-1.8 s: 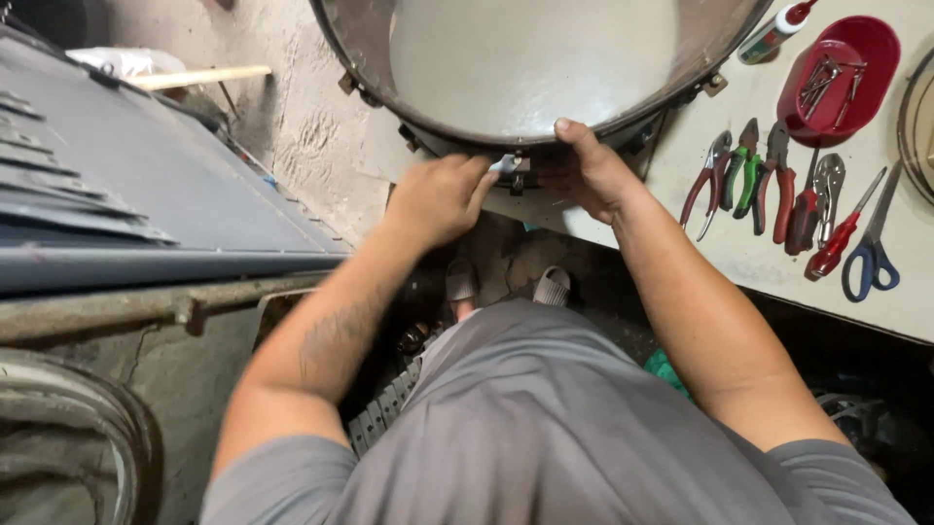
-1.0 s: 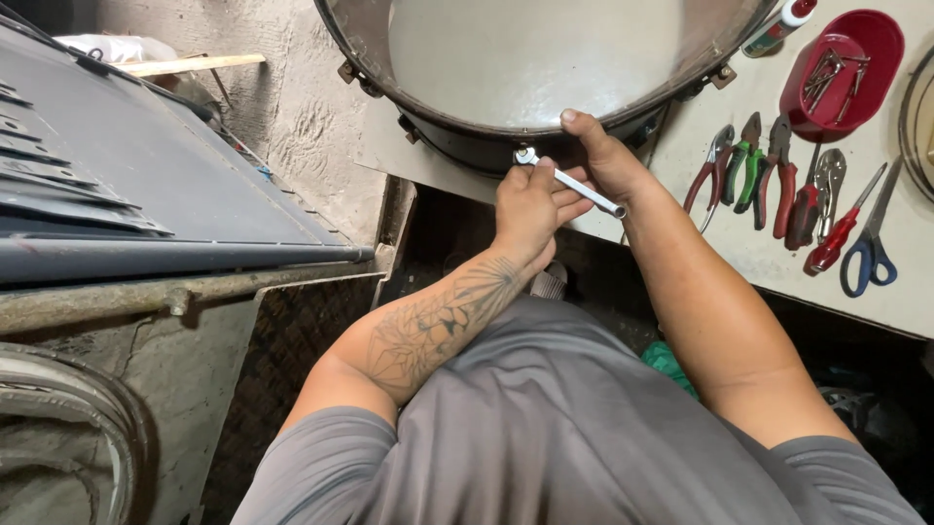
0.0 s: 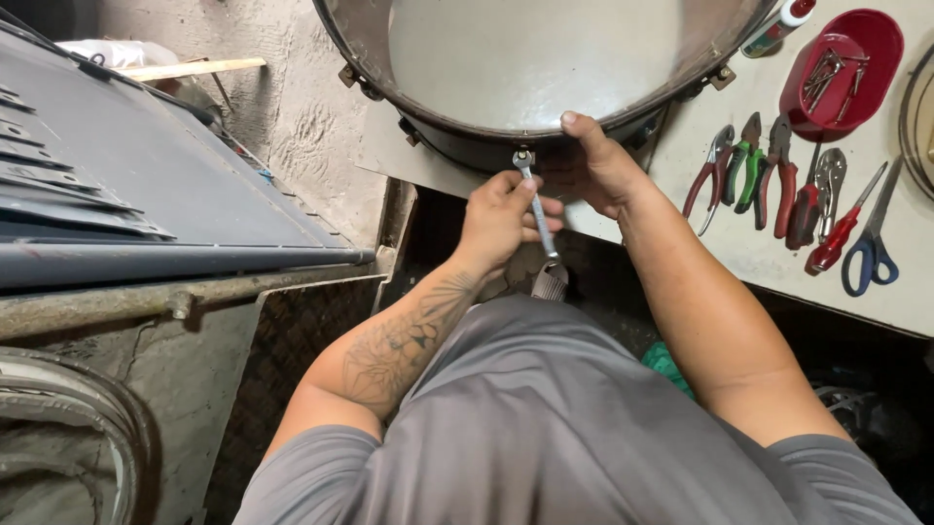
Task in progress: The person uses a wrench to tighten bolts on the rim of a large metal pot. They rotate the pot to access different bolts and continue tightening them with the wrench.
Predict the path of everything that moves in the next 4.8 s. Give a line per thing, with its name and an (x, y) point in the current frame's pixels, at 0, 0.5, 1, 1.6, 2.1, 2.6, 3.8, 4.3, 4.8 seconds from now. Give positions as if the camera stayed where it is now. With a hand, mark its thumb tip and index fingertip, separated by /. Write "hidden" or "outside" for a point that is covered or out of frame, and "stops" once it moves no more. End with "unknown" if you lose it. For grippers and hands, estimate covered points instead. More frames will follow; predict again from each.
silver combination wrench: (539, 213) (564, 196) (497, 167) (565, 195) (507, 160) (522, 214) (504, 215) (550, 206) (552, 203)
left hand: (529, 180)/(536, 180) (543, 168)/(552, 171) (497, 171)/(488, 170) (546, 170)/(554, 171) (503, 169)/(510, 169) (519, 187)/(525, 184) (505, 190)/(511, 188) (538, 179)/(549, 183) (536, 169)/(552, 175)

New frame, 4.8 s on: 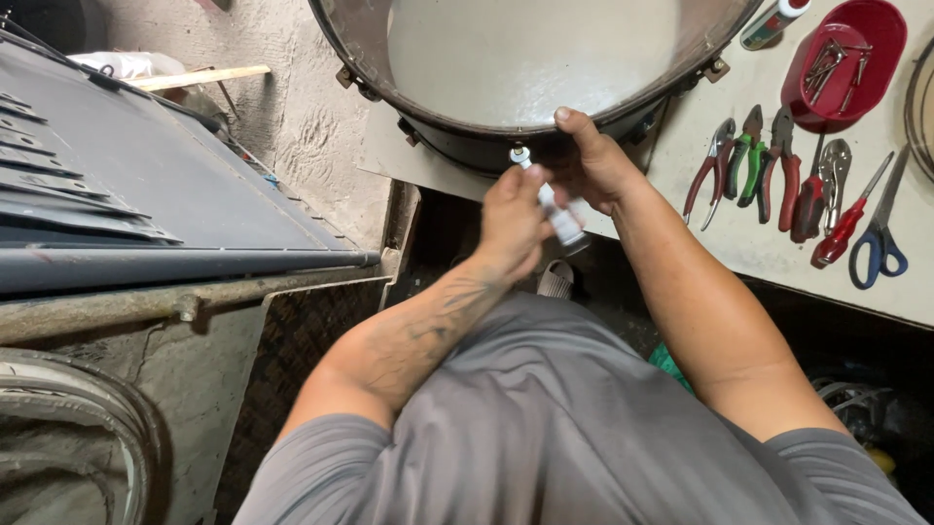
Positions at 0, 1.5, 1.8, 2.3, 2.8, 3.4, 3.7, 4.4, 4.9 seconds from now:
silver combination wrench: (549, 201) (504, 157) (498, 184) (566, 185) (503, 154) (556, 194) (550, 197) (521, 209) (567, 182)
left hand: (532, 169)/(548, 174) (502, 164)/(493, 172) (500, 184)/(501, 184) (536, 163)/(553, 165) (498, 164)/(491, 164) (534, 169)/(550, 169) (530, 164)/(548, 168) (519, 177)/(527, 179) (538, 158)/(551, 163)
right hand: (563, 121)/(546, 150) (552, 109)/(542, 134) (560, 111)/(545, 134) (556, 120)/(539, 146) (555, 103)/(542, 130) (557, 114)/(534, 142) (560, 119)/(541, 152) (556, 107)/(542, 131) (560, 125)/(543, 149)

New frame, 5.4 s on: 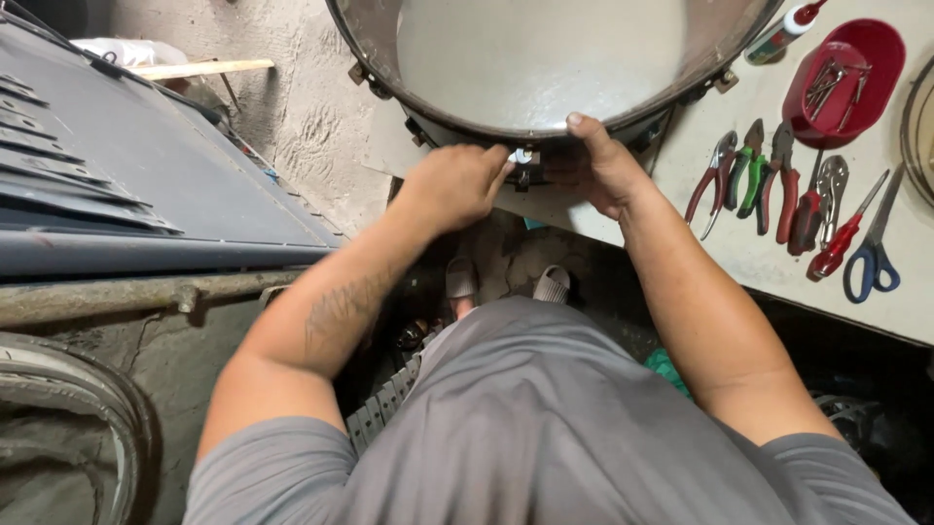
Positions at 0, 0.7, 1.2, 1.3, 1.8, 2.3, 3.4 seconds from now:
silver combination wrench: (514, 157) (573, 190) (539, 210) (513, 187) (521, 217) (573, 188) (568, 191)
left hand: (508, 169)/(495, 172) (545, 168)/(563, 168) (532, 173)/(548, 180) (519, 175)/(529, 185) (524, 183)/(530, 186) (545, 163)/(562, 166) (544, 165)/(557, 169)
right hand: (569, 111)/(554, 132) (574, 134)/(556, 154) (565, 117)/(550, 150) (564, 116)/(552, 145) (568, 114)/(553, 142) (571, 131)/(556, 156) (568, 124)/(549, 148)

